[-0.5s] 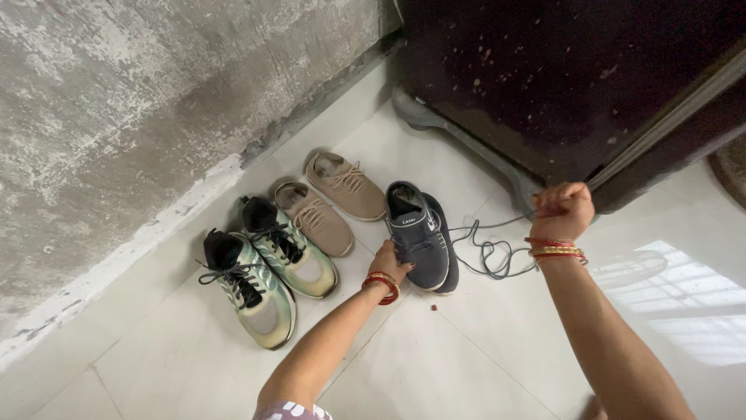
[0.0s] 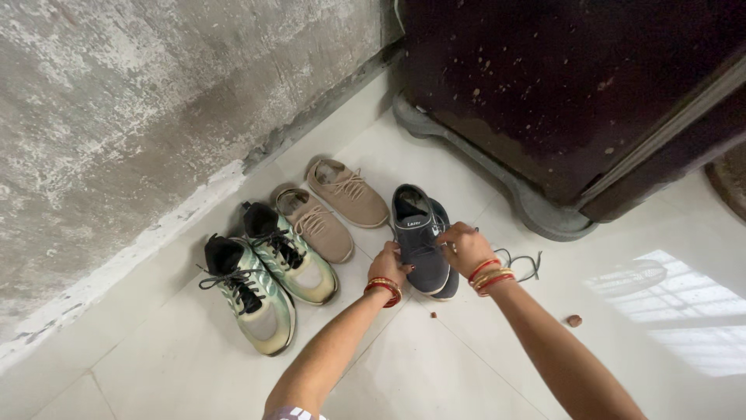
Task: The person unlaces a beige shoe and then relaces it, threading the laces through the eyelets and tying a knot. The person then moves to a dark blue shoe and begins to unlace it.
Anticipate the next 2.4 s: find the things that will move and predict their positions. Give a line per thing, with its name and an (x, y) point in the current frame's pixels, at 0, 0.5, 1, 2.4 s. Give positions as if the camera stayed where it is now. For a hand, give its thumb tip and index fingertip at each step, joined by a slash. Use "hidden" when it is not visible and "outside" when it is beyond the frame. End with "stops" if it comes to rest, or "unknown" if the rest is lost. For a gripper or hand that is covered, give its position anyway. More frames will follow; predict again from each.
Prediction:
left hand: (410, 268)/(397, 248) (413, 263)/(398, 246) (412, 255)/(408, 249) (419, 252)/(415, 250)

